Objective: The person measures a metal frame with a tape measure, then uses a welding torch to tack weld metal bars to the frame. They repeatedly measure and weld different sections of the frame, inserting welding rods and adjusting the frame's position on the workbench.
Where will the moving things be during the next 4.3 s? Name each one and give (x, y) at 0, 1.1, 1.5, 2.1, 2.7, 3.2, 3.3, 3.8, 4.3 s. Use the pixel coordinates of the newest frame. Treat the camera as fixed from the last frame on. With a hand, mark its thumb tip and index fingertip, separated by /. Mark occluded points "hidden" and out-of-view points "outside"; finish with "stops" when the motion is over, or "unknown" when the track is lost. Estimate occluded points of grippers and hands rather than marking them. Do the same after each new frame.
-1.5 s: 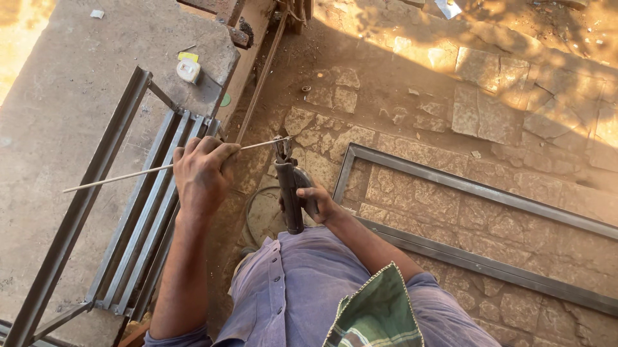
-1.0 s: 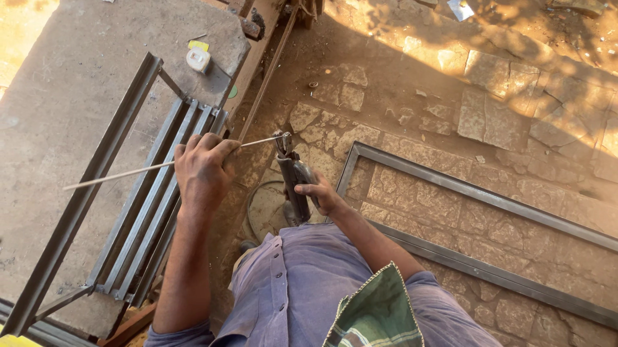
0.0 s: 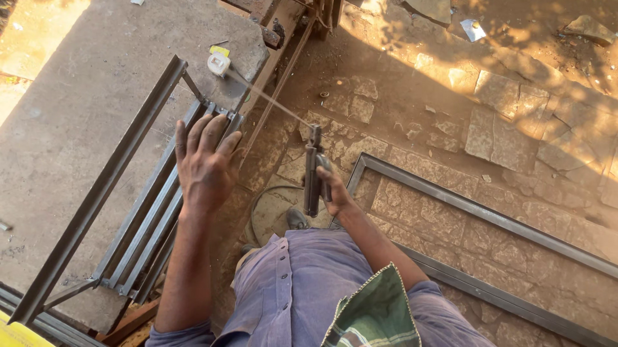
black welding electrode holder: (315, 172) (331, 178) (321, 176) (315, 177) (312, 176) (309, 179) (307, 180) (302, 184) (298, 181)
welding rod: (270, 99) (277, 109) (266, 123) (265, 122) (264, 119) (260, 123) (259, 126) (253, 139) (240, 140)
left hand: (239, 149)/(239, 138) (202, 203)/(165, 185) (204, 201)/(169, 183) (202, 196)/(172, 183) (209, 188)/(182, 174) stops
right hand: (319, 171)/(311, 165) (324, 190)/(329, 160) (310, 202)/(322, 160) (303, 203)/(317, 161) (299, 201)/(315, 159) (296, 204)/(313, 159) (295, 206)/(311, 161) (292, 212)/(304, 167) (289, 208)/(298, 163)

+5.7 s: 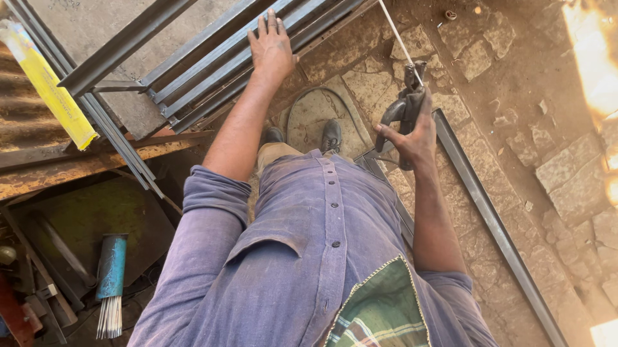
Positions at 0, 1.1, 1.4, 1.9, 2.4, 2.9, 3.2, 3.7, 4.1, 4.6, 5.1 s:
black welding electrode holder: (408, 111) (398, 127) (397, 121) (416, 115) (403, 98) (403, 97) (407, 98) (404, 92) (401, 90) (402, 91) (403, 95)
welding rod: (398, 37) (319, 73) (317, 83) (408, 41) (397, 29) (394, 27) (392, 27) (393, 25) (390, 25) (392, 27) (395, 28)
left hand: (297, 58)/(277, 17) (365, 85)/(373, 81) (368, 86)/(367, 88) (316, 40)/(302, 2) (287, 54)/(275, 9) (283, 52)/(275, 11) (273, 43)/(274, 9) stops
right hand: (380, 128)/(422, 87) (390, 139)/(395, 114) (394, 132)/(401, 103) (388, 125)/(422, 100) (374, 107)/(414, 83) (373, 109)/(413, 84) (378, 112)/(416, 85) (376, 106)/(411, 82) (372, 106)/(408, 80) (372, 107)/(415, 79) (374, 107)/(419, 82)

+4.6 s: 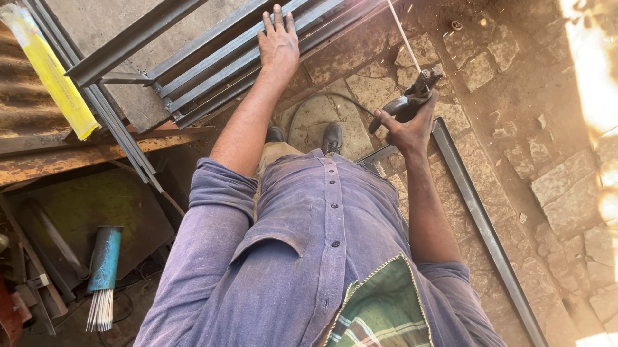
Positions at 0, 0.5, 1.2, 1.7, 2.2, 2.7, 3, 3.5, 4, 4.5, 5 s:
black welding electrode holder: (409, 99) (410, 103) (410, 100) (413, 102) (409, 103) (420, 114) (415, 122) (404, 115) (399, 113) (405, 112) (408, 113)
welding rod: (404, 36) (406, 36) (406, 36) (410, 40) (410, 46) (420, 52) (414, 56) (395, 58) (392, 56) (398, 52) (403, 54)
left hand: (281, 44)/(285, 10) (281, 43)/(286, 10) (299, 58)/(290, 10) (314, 343)/(367, 312) outside (340, 296)/(414, 220) (330, 102)/(319, 60) (309, 124)/(297, 94) (310, 127)/(300, 98) (312, 130)/(303, 102) (314, 133)/(305, 106)
right hand: (378, 113)/(422, 88) (380, 113)/(426, 91) (381, 113)/(426, 88) (383, 111)/(430, 86) (381, 112)/(434, 85) (388, 124)/(434, 99) (386, 130)/(440, 110) (375, 128)/(413, 106) (374, 125)/(410, 102) (376, 126)/(411, 106) (378, 125)/(417, 102)

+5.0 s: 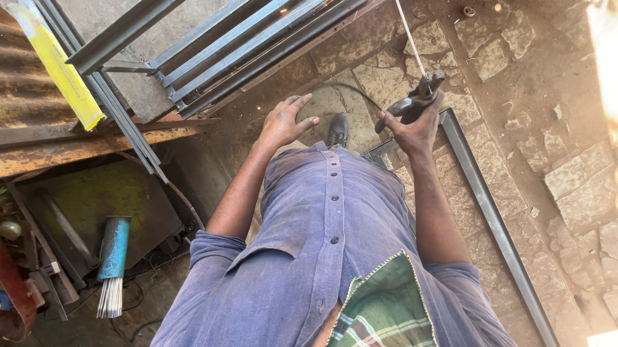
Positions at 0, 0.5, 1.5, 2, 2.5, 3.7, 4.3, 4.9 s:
black welding electrode holder: (415, 101) (414, 102) (431, 98) (388, 66) (244, 152) (239, 160) (239, 147) (236, 153)
welding rod: (410, 39) (408, 39) (350, 128) (265, 127) (176, 125) (180, 130) (175, 117) (175, 119)
black welding cable: (340, 85) (340, 85) (287, 104) (279, 107) (175, 161) (179, 162) (178, 169) (187, 178)
left hand: (318, 122)/(309, 94) (323, 125)/(314, 99) (367, 150)/(370, 127) (251, 142)/(254, 144) (178, 180)/(171, 176) (183, 182)/(179, 175) (177, 183)/(179, 179) (183, 187)/(187, 184)
right hand: (384, 114)/(425, 90) (383, 115)/(421, 91) (469, 96)/(447, 72) (426, 103)/(423, 36) (253, 169)/(236, 139) (244, 175)/(226, 150) (232, 172)/(232, 135) (224, 178)/(237, 136)

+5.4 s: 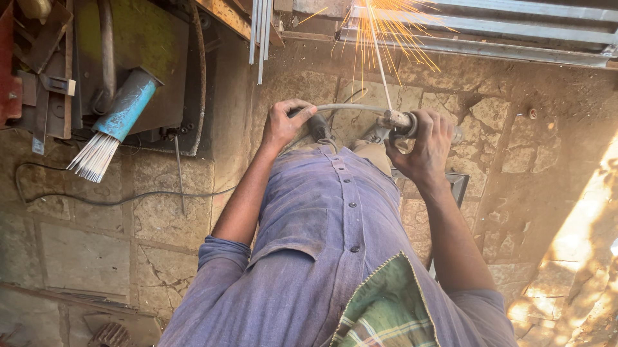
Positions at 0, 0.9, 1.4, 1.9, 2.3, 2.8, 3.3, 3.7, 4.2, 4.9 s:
black welding electrode holder: (408, 124) (409, 129) (411, 127) (408, 125) (409, 126) (407, 126) (409, 142) stops
welding rod: (380, 56) (374, 61) (379, 63) (378, 61) (379, 63) (381, 68) (372, 78) stops
right hand: (391, 138)/(414, 110) (390, 141)/(409, 113) (391, 142)/(415, 113) (390, 140)/(416, 112) (390, 141)/(416, 112) (392, 140)/(414, 113) (391, 156)/(412, 130) (390, 154)/(411, 128) (391, 154)/(413, 127) (392, 153)/(415, 124)

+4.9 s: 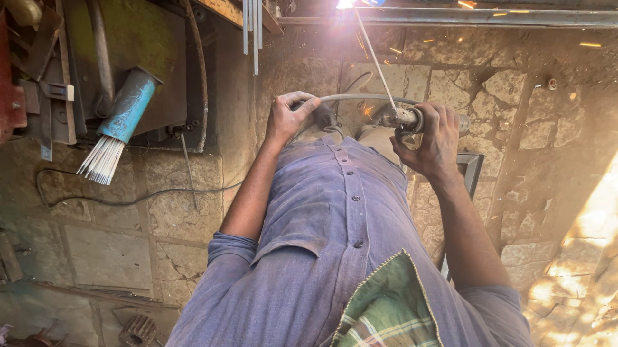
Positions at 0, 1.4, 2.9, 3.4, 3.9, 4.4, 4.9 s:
black welding electrode holder: (412, 120) (509, 46) outside stops
welding rod: (375, 58) (425, 8) outside outside outside outside outside
black welding cable: (352, 96) (392, 88) (437, 44) (431, 42) (430, 43) (431, 44) (470, 42)
left hand: (317, 102)/(315, 100) (342, 73)/(337, 71) (390, 69)/(383, 72) (389, 67)/(384, 71) (388, 68)/(381, 73) (389, 68)/(383, 72) (387, 72)/(380, 76)
right hand: (396, 137)/(418, 105) (509, 52)/(517, 8) outside outside outside outside outside

